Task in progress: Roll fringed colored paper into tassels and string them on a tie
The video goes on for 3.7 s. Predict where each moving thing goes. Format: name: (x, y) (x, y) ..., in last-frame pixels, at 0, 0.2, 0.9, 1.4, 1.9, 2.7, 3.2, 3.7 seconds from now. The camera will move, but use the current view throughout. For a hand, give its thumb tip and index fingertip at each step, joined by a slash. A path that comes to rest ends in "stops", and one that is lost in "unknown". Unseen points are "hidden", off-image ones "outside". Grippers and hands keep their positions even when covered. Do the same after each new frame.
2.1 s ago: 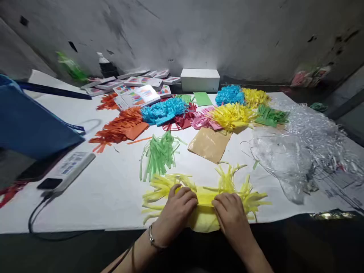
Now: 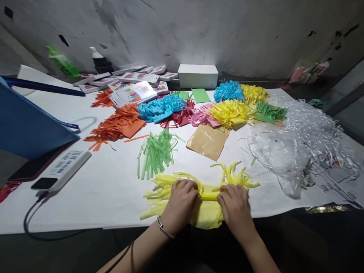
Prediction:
yellow fringed paper: (208, 196) (209, 196) (205, 193) (210, 194) (209, 190) (208, 187) (297, 175) (282, 249)
yellow fringed paper: (206, 215) (206, 215) (206, 215) (206, 215) (206, 215) (206, 215) (202, 190) (200, 177)
left hand: (199, 194)/(199, 199) (198, 192)/(198, 195) (203, 194)/(204, 198) (202, 192)/(203, 197) (208, 193)/(205, 198) unknown
right hand: (221, 196)/(219, 200) (219, 191)/(219, 196) (208, 197)/(207, 199) (220, 194)/(218, 197) (213, 196)/(211, 198) (210, 187)/(212, 188) (311, 187)/(300, 181) (300, 251)/(283, 237)

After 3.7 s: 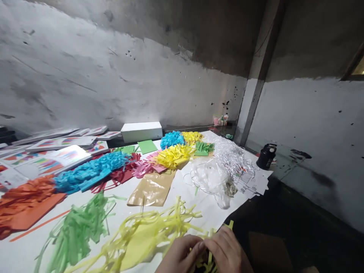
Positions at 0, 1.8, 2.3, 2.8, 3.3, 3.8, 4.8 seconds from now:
yellow fringed paper: (206, 258) hidden hidden hidden outside outside outside
left hand: (208, 244)/(210, 253) (213, 180)/(213, 181) (217, 180)/(215, 178) (207, 212)/(208, 213) (173, 257)/(179, 249) outside outside

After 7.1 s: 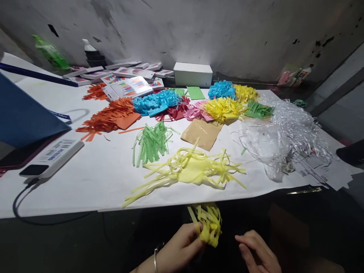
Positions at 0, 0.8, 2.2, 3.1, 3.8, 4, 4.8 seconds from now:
yellow fringed paper: (208, 226) (206, 229) (190, 234) (96, 158) stops
yellow fringed paper: (192, 169) (192, 169) (192, 169) (191, 186) (192, 191) (192, 186) (188, 189)
left hand: (211, 240)/(210, 248) (200, 235)/(209, 230) (183, 218)/(185, 225) (187, 195)/(187, 197) (187, 196)/(187, 201) (182, 181)/(183, 184) (187, 193)/(188, 191)
right hand: (240, 243)/(235, 238) (217, 230)/(206, 231) (202, 239)/(200, 223) (203, 196)/(194, 191) (204, 196)/(199, 193) (204, 182)/(202, 187) (191, 194)/(185, 191)

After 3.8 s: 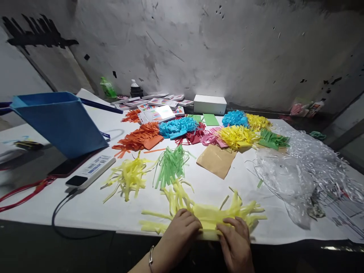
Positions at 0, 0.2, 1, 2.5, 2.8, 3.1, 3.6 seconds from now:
yellow fringed paper: (209, 222) (208, 216) (205, 219) (199, 232) stops
left hand: (203, 227)/(203, 233) (197, 208)/(199, 212) (204, 223)/(205, 221) (193, 226)/(193, 234) (194, 223)/(194, 228) (194, 233)/(195, 240) (194, 226)/(196, 231)
right hand: (222, 231)/(216, 226) (222, 213)/(219, 220) (209, 226)/(203, 221) (214, 235)/(207, 237) (215, 231)/(208, 229) (214, 242)/(206, 240) (211, 238)/(202, 233)

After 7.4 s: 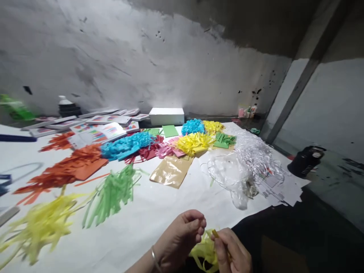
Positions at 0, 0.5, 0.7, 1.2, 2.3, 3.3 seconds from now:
left hand: (203, 222)/(202, 220) (165, 256)/(165, 260) (160, 271)/outside outside outside outside

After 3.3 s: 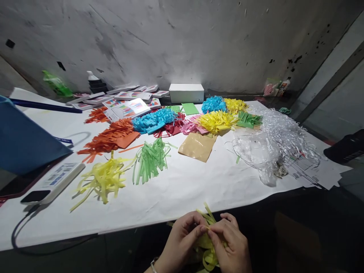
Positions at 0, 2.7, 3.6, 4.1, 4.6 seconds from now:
yellow fringed paper: (207, 241) hidden (90, 174) stops
pink fringed paper stack: (192, 125) (196, 119) (201, 163) (207, 189) (207, 191)
left hand: (208, 225)/(204, 232) (199, 118)/(198, 121) (204, 142)/(203, 143) (200, 172)/(199, 167) (198, 175)/(199, 173)
right hand: (212, 230)/(209, 237) (278, 165)/(275, 165) (209, 159)/(204, 155) (202, 173)/(200, 178) (204, 181)/(196, 178)

